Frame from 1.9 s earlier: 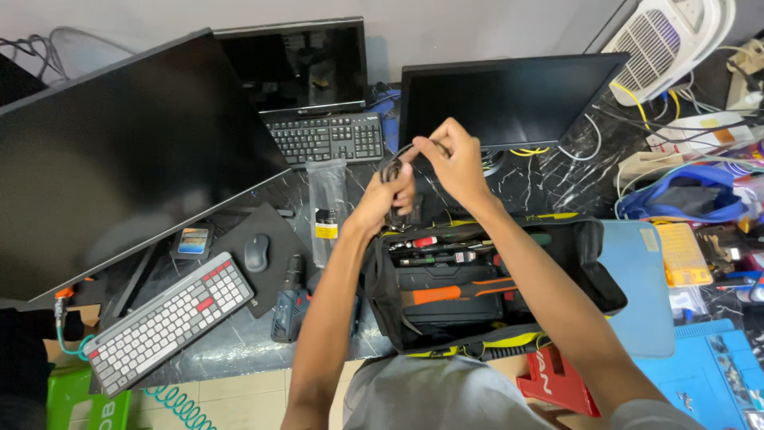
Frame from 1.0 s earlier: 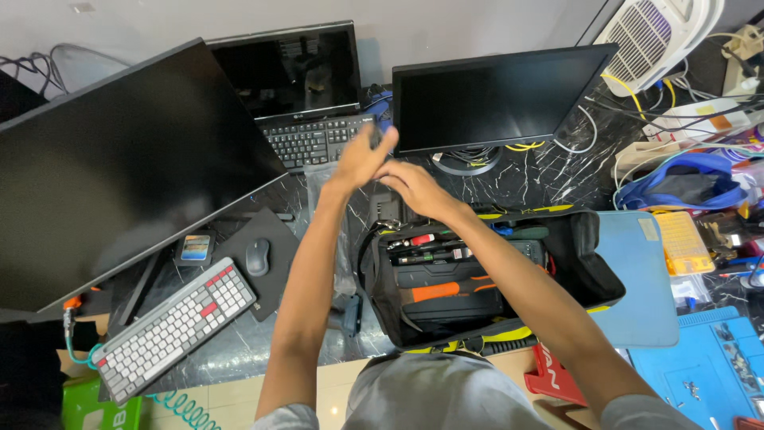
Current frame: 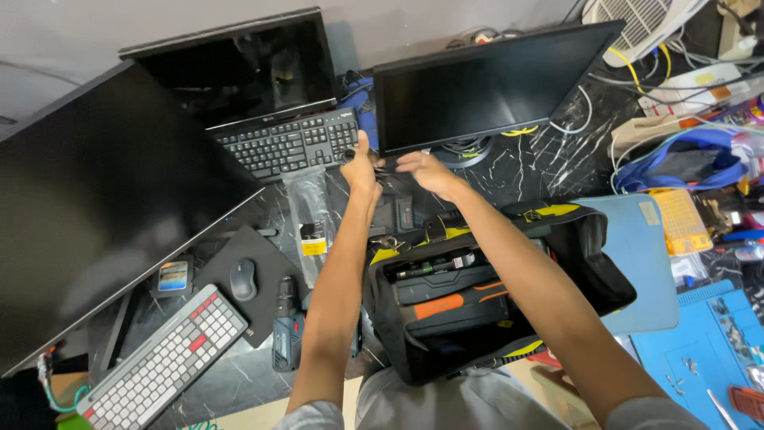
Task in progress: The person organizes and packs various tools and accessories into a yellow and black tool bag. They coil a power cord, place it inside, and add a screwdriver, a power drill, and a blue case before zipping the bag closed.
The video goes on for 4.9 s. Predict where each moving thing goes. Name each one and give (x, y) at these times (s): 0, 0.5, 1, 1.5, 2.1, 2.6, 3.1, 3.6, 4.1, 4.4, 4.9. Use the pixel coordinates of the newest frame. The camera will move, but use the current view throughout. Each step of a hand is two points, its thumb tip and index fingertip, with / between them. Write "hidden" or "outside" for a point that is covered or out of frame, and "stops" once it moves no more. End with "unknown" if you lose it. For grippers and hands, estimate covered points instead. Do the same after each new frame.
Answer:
black battery charger: (395, 211) (395, 211) (388, 212) (376, 203) (456, 224) (584, 319) (563, 316) (591, 343) (574, 336) (579, 342) (559, 326)
coiled black power cord: (361, 158) (388, 177) (376, 166) (364, 154) (394, 129) (486, 208) (464, 244) (462, 235) (465, 244) (438, 264) (459, 267)
left hand: (363, 122)/(365, 146) (414, 210)/(392, 187) (392, 191)/(394, 163) (394, 156)/(379, 163) (425, 94)/(393, 125) (522, 193)/(534, 184) (434, 224)/(464, 239) (493, 220)/(472, 239) (504, 235)/(484, 251) (463, 237)/(433, 243) (454, 239)/(466, 227)
right hand: (411, 180)/(391, 158) (408, 179)/(418, 184) (380, 226)/(405, 210) (377, 210)/(399, 186) (450, 201)/(451, 170) (543, 266)/(524, 224) (517, 276)/(504, 249) (520, 273)/(496, 241) (510, 292)/(487, 257) (504, 305)/(479, 275) (477, 303)/(462, 267)

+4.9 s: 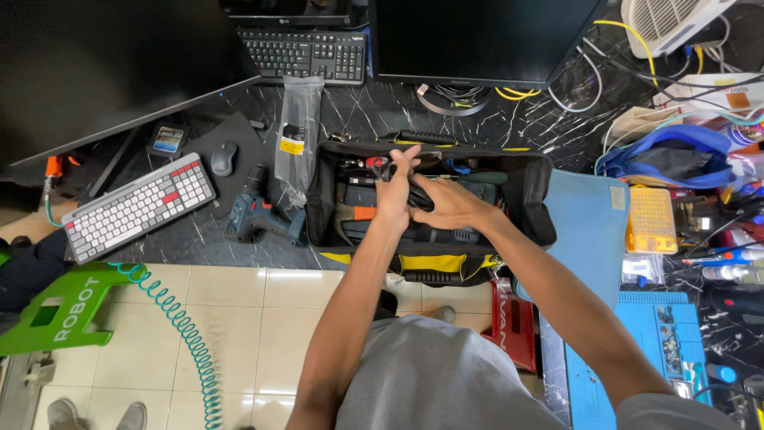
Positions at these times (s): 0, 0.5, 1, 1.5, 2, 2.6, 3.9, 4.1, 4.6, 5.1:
black battery charger: (446, 219) (456, 224) (482, 218) (523, 168) (445, 206) (366, 225) (368, 223) (370, 230) (369, 235) (383, 232)
coiled black power cord: (401, 183) (405, 169) (460, 143) (574, 60) (493, 134) hidden hidden hidden hidden hidden
orange and black hammer: (370, 214) (370, 214) (411, 214) (442, 230) (428, 132) (437, 162) (428, 171) (429, 177) (436, 180) (434, 192)
left hand: (398, 147)/(417, 146) (411, 140)/(433, 142) (401, 243)/(398, 214) (411, 234)/(405, 238) (418, 182)/(399, 190) (406, 188)/(385, 190) (392, 195)/(379, 204) (389, 194)/(377, 205) (404, 201)/(395, 200) (422, 206)/(414, 201)
right hand: (408, 219)/(410, 191) (406, 197)/(408, 174) (451, 170)/(462, 148) (551, 76)/(549, 83) (480, 137)/(474, 143) (386, 181)/(394, 179) (375, 167)/(381, 190) (365, 150)/(361, 147) (368, 230)/(355, 215) (448, 218)/(445, 190)

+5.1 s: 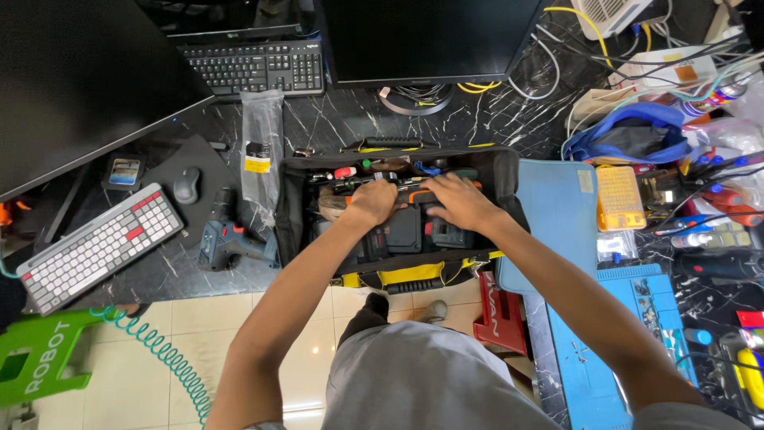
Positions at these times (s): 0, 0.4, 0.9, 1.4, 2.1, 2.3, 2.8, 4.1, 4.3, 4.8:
orange and black hammer: (408, 197) (404, 196) (402, 184) (400, 178) (380, 187) (382, 185) (387, 188) (404, 191) stops
left hand: (399, 212)/(390, 207) (384, 214)/(381, 203) (339, 203)/(330, 185) (364, 216)/(369, 196) (378, 222)/(372, 215) (374, 224)/(375, 213) (367, 216)/(361, 209) (397, 196)/(390, 196) (546, 228)/(546, 205) (558, 248)/(492, 221)
right hand: (425, 222)/(419, 194) (422, 207)/(412, 188) (441, 201)/(432, 185) (432, 194)/(427, 179) (407, 197)/(404, 183) (407, 201)/(405, 185) (396, 198)/(392, 183) (448, 207)/(445, 200) (570, 191)/(571, 185) (568, 256)/(606, 248)

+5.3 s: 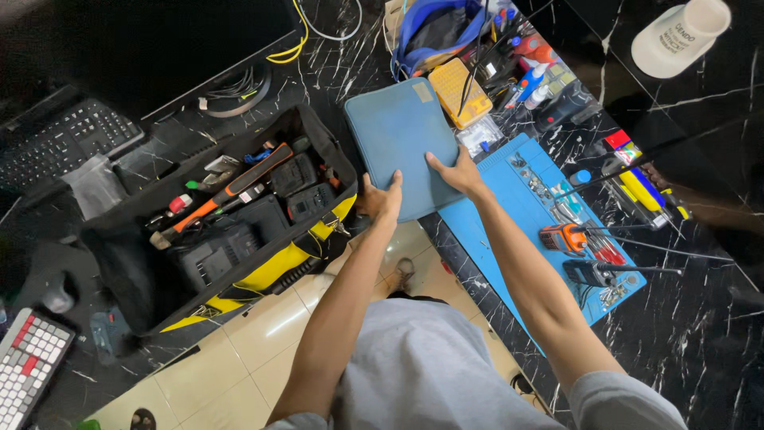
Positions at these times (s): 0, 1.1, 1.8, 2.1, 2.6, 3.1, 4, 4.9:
blue zippered case: (403, 146) (407, 131) (404, 131) (408, 135) (407, 134) (404, 126) (406, 128) (401, 133)
left hand: (401, 168)/(362, 173) (409, 178)/(400, 162) (421, 170)/(391, 156) (401, 176)/(387, 177) (397, 182)/(387, 178) (427, 177)/(410, 168) (428, 192)/(417, 185) (397, 157)/(361, 127)
right hand: (419, 154)/(454, 147) (423, 147)/(423, 108) (426, 155)/(432, 141) (441, 154)/(435, 141) (440, 154)/(435, 142) (422, 146)/(416, 136) (398, 125)/(417, 127) (450, 137)/(461, 145)

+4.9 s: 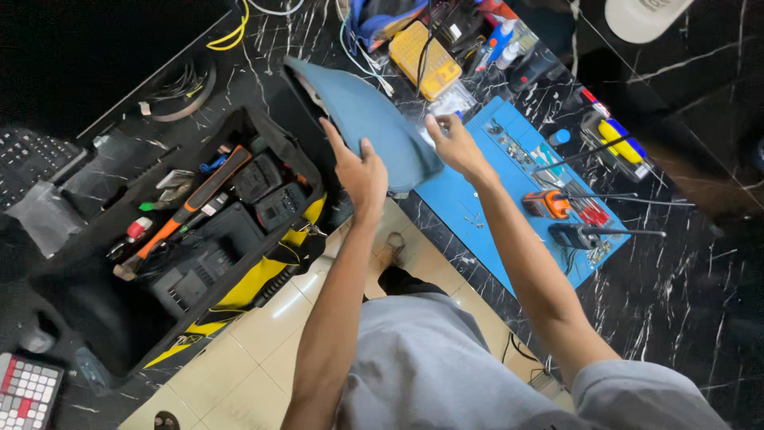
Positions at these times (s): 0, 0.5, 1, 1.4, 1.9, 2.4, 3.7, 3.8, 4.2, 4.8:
blue zippered case: (364, 123) (361, 146) (370, 154) stops
clear plastic packet with yellow label: (48, 217) (48, 217) (48, 217) (48, 217) (48, 217) (48, 217) (48, 217) (48, 217) (97, 243) (92, 244)
left hand: (365, 149)/(321, 122) (360, 176)/(328, 178) (424, 248)/(397, 240) (479, 289)/(469, 279) (534, 308)/(529, 291) (528, 289)/(526, 286) (143, 376)/(138, 353) (120, 378)/(114, 355) (98, 308)/(115, 320) (73, 314)/(75, 313)
right hand: (418, 120)/(432, 123) (404, 189)/(416, 163) (407, 261)/(409, 226) (458, 297)/(467, 272) (537, 342)/(541, 322) (562, 353)/(560, 331) (156, 376)/(147, 344) (128, 378)/(116, 351) (56, 290)/(26, 277) (42, 245)/(30, 231)

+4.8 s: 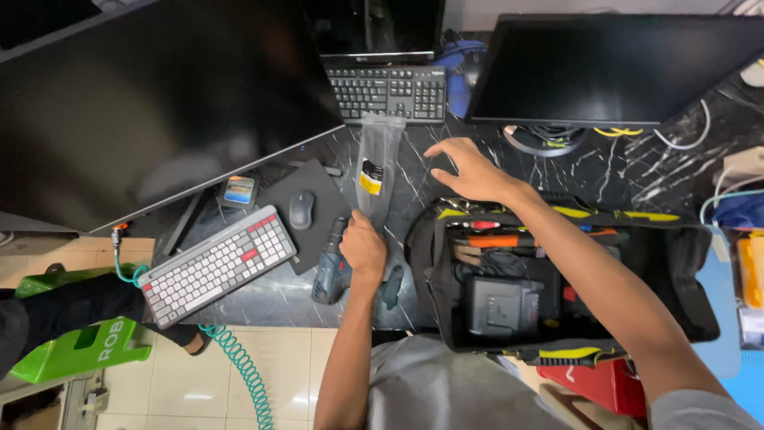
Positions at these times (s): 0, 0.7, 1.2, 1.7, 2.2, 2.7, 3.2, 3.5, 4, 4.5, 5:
clear plastic packet with yellow label: (375, 173) (388, 168) (441, 125) (634, 239) (579, 243) (554, 229) (536, 234) (542, 231) (545, 236) (571, 257) (571, 257)
left hand: (364, 225)/(361, 224) (367, 143)/(364, 137) (377, 97)/(406, 80) (569, 242)/(563, 246) (511, 253)/(502, 247) (524, 234)/(538, 228) (490, 229)/(492, 239) (489, 229)/(492, 234) (509, 227)/(514, 228) (506, 257)/(499, 244) (368, 254)/(324, 255)
right hand: (436, 181)/(430, 163) (375, 177)/(373, 143) (429, 164)/(429, 148) (643, 259)/(663, 246) (606, 272)/(600, 240) (571, 245)/(558, 224) (563, 250)/(552, 230) (574, 247)/(569, 228) (575, 237)/(567, 222) (531, 264)/(526, 247) (441, 259)/(432, 241)

